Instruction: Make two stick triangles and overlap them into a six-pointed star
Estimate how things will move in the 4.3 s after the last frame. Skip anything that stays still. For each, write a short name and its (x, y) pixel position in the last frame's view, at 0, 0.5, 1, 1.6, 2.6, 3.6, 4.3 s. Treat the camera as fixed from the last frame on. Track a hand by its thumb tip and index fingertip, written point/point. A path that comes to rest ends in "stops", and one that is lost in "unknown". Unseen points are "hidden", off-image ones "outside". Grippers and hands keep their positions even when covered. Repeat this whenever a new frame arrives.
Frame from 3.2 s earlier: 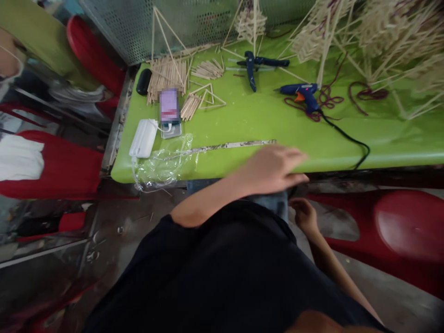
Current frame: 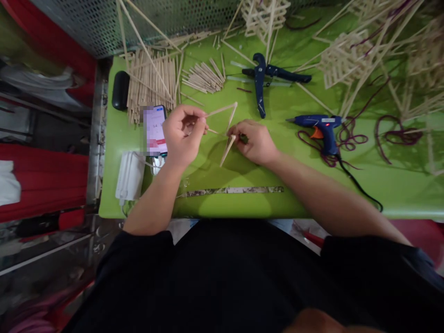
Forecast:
wooden stick triangle: (222, 118) (230, 140) (239, 150) (239, 154) (240, 145) (240, 150) (240, 150)
wooden stick triangle: (229, 148) (289, 104) (265, 104) (260, 123) (240, 148) (238, 151) (238, 152)
left hand: (208, 114)/(202, 118) (218, 132)/(217, 130) (228, 135)/(230, 133) (245, 151)/(244, 149) (222, 141)/(224, 139) (227, 152)/(231, 147) (227, 154)/(230, 152)
right hand: (235, 140)/(236, 142) (275, 109)/(286, 110) (257, 128)/(271, 128) (247, 141)/(257, 142) (243, 161)/(253, 158) (253, 152)/(249, 155) (252, 154)/(248, 158)

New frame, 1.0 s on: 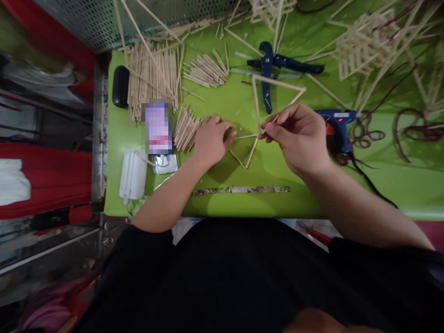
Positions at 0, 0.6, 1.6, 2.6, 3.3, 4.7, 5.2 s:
wooden stick triangle: (273, 98) (268, 119) (245, 146) (242, 149) stops
left hand: (232, 131)/(234, 129) (250, 149)/(249, 147) (226, 138)/(228, 137) (231, 149)/(235, 144) (231, 151)/(234, 150) (231, 160)/(235, 149) (231, 161)/(236, 149)
right hand: (263, 125)/(278, 125) (253, 139)/(263, 140) (247, 160)/(259, 156) (258, 149)/(254, 152) (257, 152)/(253, 156) (258, 161)/(252, 153) (258, 157)/(256, 154)

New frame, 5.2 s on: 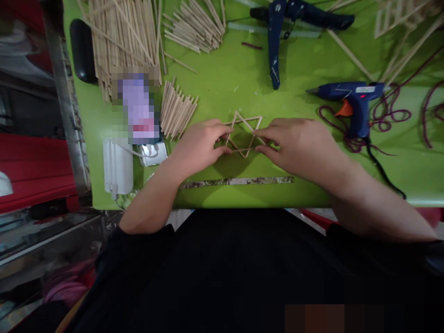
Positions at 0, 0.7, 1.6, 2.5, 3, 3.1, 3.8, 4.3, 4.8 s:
left hand: (228, 149)/(235, 134) (227, 148)/(234, 135) (228, 148)/(234, 135) (227, 146)/(232, 137) (216, 113)/(215, 115) (222, 116)/(218, 118) (224, 136)/(213, 146) (216, 135)/(212, 142) (228, 137)/(229, 136)
right hand: (260, 144)/(257, 141) (260, 146)/(257, 141) (254, 145)/(252, 136) (254, 145)/(255, 128) (269, 127)/(271, 122) (273, 124)/(275, 118) (252, 139)/(253, 139) (278, 114)/(277, 114) (259, 132)/(258, 134)

